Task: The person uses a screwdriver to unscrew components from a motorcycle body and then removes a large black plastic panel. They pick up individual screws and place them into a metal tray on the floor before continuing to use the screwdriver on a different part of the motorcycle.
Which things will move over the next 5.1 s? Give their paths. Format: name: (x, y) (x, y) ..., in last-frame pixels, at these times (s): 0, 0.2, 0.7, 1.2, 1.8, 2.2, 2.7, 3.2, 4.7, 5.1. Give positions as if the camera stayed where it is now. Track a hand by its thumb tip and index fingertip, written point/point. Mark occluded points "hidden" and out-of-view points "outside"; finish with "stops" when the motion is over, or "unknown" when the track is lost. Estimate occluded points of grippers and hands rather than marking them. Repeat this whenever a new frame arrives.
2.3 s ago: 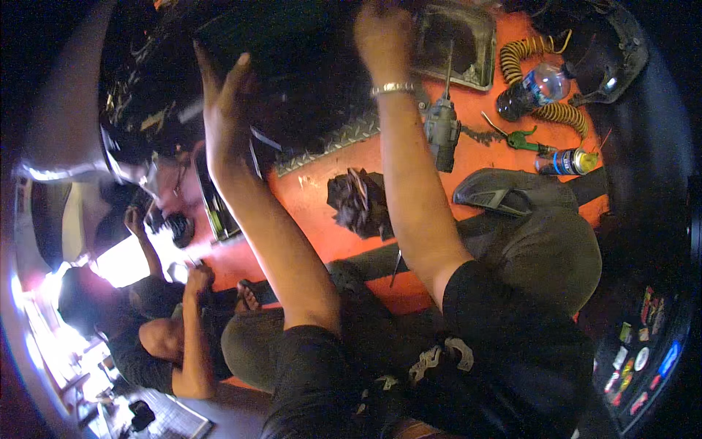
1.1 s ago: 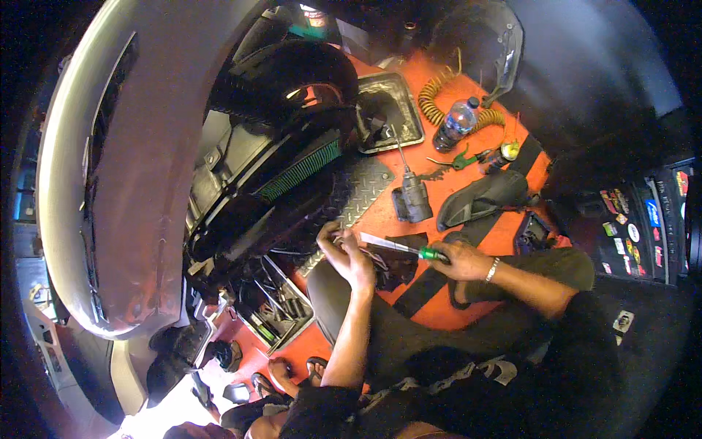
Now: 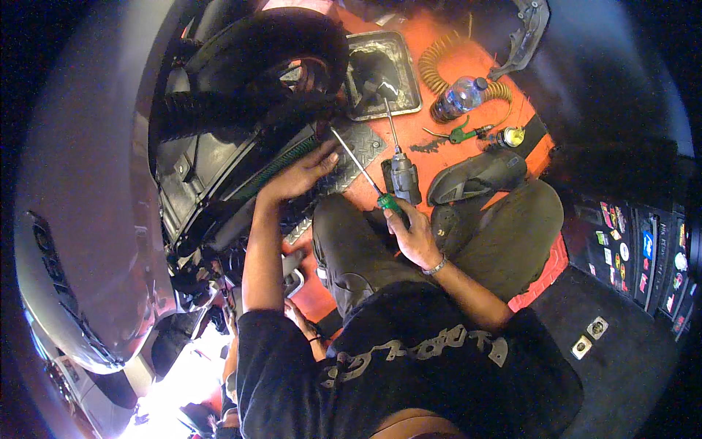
green-handled screwdriver: (375, 188) (376, 188) (373, 190) (373, 195) (375, 198) (368, 206) (367, 204) (373, 199) (371, 204) (374, 197)
left hand: (337, 159)/(338, 142) (341, 160)/(344, 141) (344, 163)/(342, 136) (343, 161)/(340, 135) (345, 160)/(355, 140) (358, 148)/(364, 153) (361, 152)/(368, 151) (368, 156)/(373, 154) (336, 150)/(352, 142) (337, 151)/(353, 138)
right hand: (388, 212)/(386, 206) (389, 213)/(389, 204) (388, 215)/(386, 207) (393, 210)/(382, 216) (405, 200)/(386, 218) (408, 217)/(395, 211) (415, 226)/(396, 220) (419, 222)/(388, 234) (413, 225)/(405, 220) (417, 213)/(396, 225)

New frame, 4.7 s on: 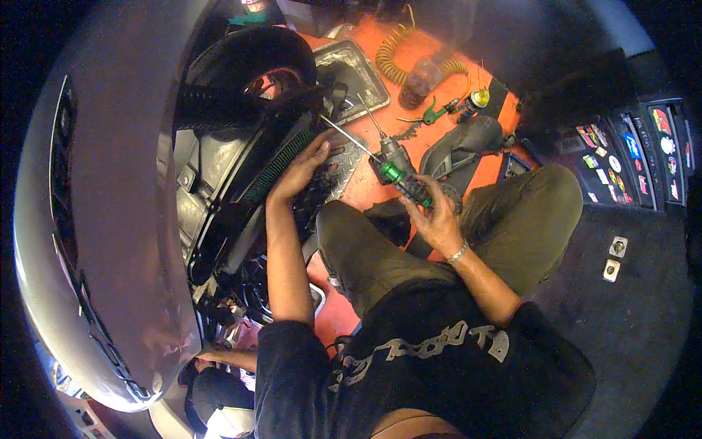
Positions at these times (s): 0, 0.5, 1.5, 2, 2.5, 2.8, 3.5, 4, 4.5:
green-handled screwdriver: (378, 161) (376, 161) (376, 160) (380, 157) (384, 154) (383, 153) (381, 156) (354, 191) (358, 189)
left hand: (326, 143)/(337, 136) (327, 142)/(337, 132) (335, 154)/(329, 124) (337, 159)/(325, 123) (343, 158)/(328, 121) (341, 160)/(333, 123) (337, 163)/(332, 122) (295, 145)/(292, 121) (299, 144)/(293, 118)
right hand: (418, 187)/(409, 188) (417, 180)/(401, 198) (419, 180)/(413, 192) (401, 195)/(417, 170) (423, 171)/(411, 189) (410, 188)/(419, 174) (402, 192)/(414, 174) (381, 229)/(389, 207) (384, 228)/(391, 209)

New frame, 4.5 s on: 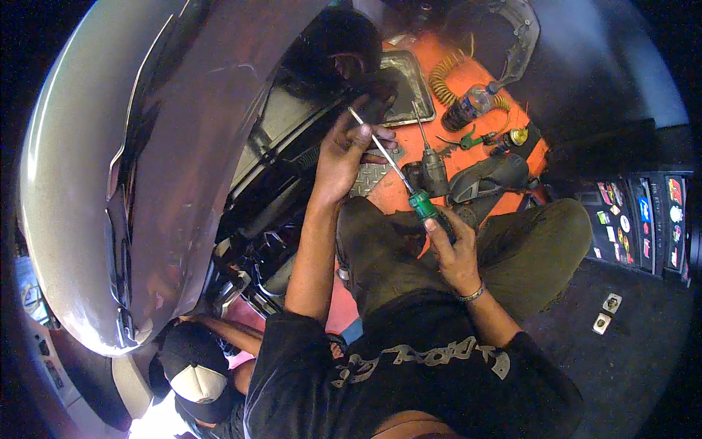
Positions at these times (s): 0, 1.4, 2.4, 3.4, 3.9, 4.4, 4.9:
green-handled screwdriver: (407, 184) (413, 186) (408, 182) (416, 179) (423, 183) (426, 184) (419, 189)
left hand: (372, 124)/(364, 101) (371, 132)/(373, 132) (313, 165)/(315, 164) (312, 159)/(316, 159) (335, 174)/(325, 166) (338, 175)/(327, 170) (326, 178)/(321, 173)
right hand: (424, 226)/(431, 212) (450, 236)/(426, 230) (441, 233)/(434, 231) (441, 235)/(448, 210) (463, 232)/(442, 231) (459, 221)/(452, 210) (438, 226)/(455, 207)

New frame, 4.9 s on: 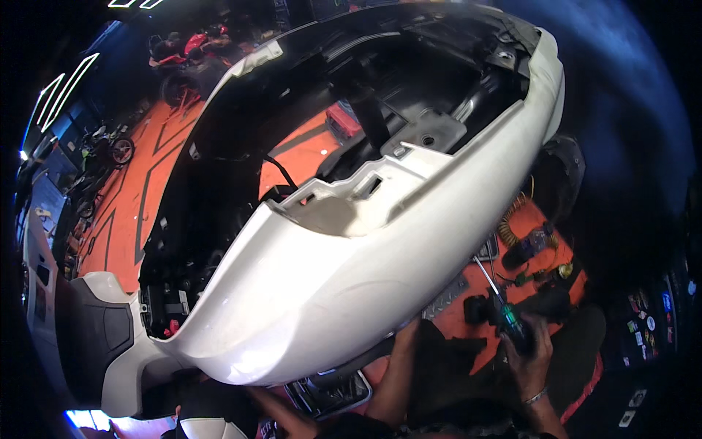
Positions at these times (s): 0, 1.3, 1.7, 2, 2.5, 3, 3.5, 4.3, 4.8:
green-handled screwdriver: (501, 303) (503, 299) (502, 300) (537, 320) (567, 304) (502, 364) (493, 361) (499, 362) (499, 362)
large black air filter cover: (542, 306) (542, 306) (542, 306) (542, 306) (542, 306) (542, 306) (542, 306) (530, 310) (538, 325)
left hand: (414, 289)/(407, 284) (421, 283)/(414, 279) (423, 277)/(418, 269) (401, 323)/(398, 314) (384, 377)/(375, 370) (355, 364)/(342, 347) (387, 393)/(382, 386) (401, 396)/(396, 388) (452, 400)/(451, 384)
right hand: (511, 332)/(526, 318) (508, 330)/(522, 311) (505, 322)/(507, 308) (548, 334)/(552, 318) (581, 313)/(581, 303) (516, 368)/(513, 361) (508, 364)/(506, 353) (544, 317)/(535, 294) (558, 334)/(549, 310)

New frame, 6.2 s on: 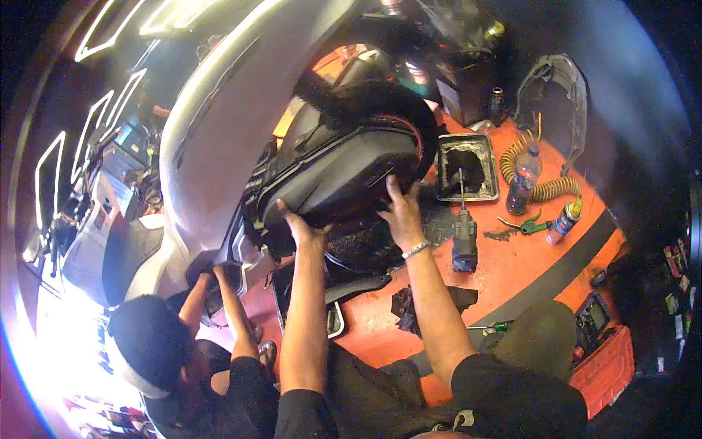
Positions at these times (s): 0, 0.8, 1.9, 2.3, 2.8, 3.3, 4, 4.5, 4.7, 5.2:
large black air filter cover: (342, 176) (341, 179) (340, 178) (338, 178) (337, 182) (330, 186) (332, 192) (331, 183) (342, 180) (334, 178)
left hand: (276, 201)/(300, 197) (272, 209)/(289, 201) (279, 204)/(294, 206) (274, 211)/(290, 210) (275, 205)/(289, 211) (273, 205)/(291, 209) (283, 204)/(301, 202) (275, 205)/(296, 202) (283, 199)/(304, 195) (275, 201)/(248, 212)
right hand: (392, 180)/(413, 177) (371, 179)/(402, 175) (382, 175)/(408, 174) (380, 176)/(404, 172) (377, 173)/(398, 170) (380, 169)/(398, 161) (443, 159)/(447, 152) (445, 150)/(457, 146) (424, 126)/(438, 127) (415, 135)/(405, 133)

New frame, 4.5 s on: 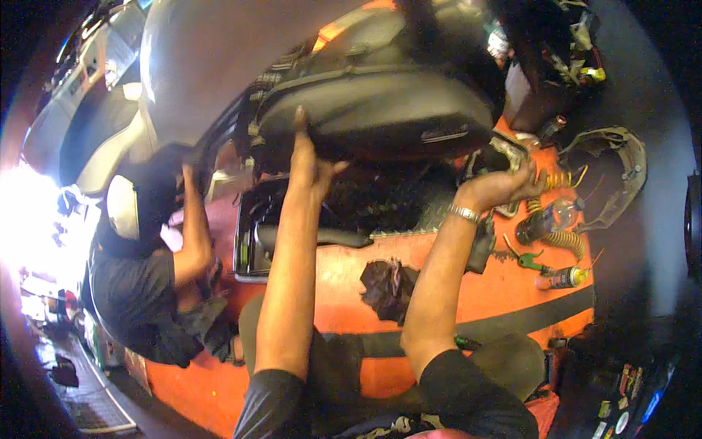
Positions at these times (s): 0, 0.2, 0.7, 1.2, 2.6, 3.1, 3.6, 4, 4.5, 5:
green-handled screwdriver: (462, 342) hidden hidden hidden (451, 337) stops
large black air filter cover: (375, 114) (389, 117) (385, 111) (391, 110) (344, 134) stops
tapered black plastic duct cover: (324, 237) (324, 237) (324, 237) (324, 237) (324, 237) (324, 237) (303, 237) (308, 263) (302, 281) (302, 281)
left hand: (296, 111)/(318, 116) (309, 106)/(332, 112) (296, 104)/(254, 106) (330, 84)/(319, 62) (290, 263)/(265, 244) (289, 250)/(265, 223) (280, 253)/(258, 233) (318, 287)/(295, 268) (339, 331)/(331, 317) (292, 265)/(291, 260)
right hand: (532, 161)/(539, 162) (521, 119)/(529, 128) (497, 118)/(483, 107) (507, 120)/(488, 106) (482, 351)/(488, 332) (477, 351)/(481, 333) (480, 349)/(483, 332) (475, 350)/(479, 332) (478, 350)/(481, 331) (485, 348)/(484, 330)

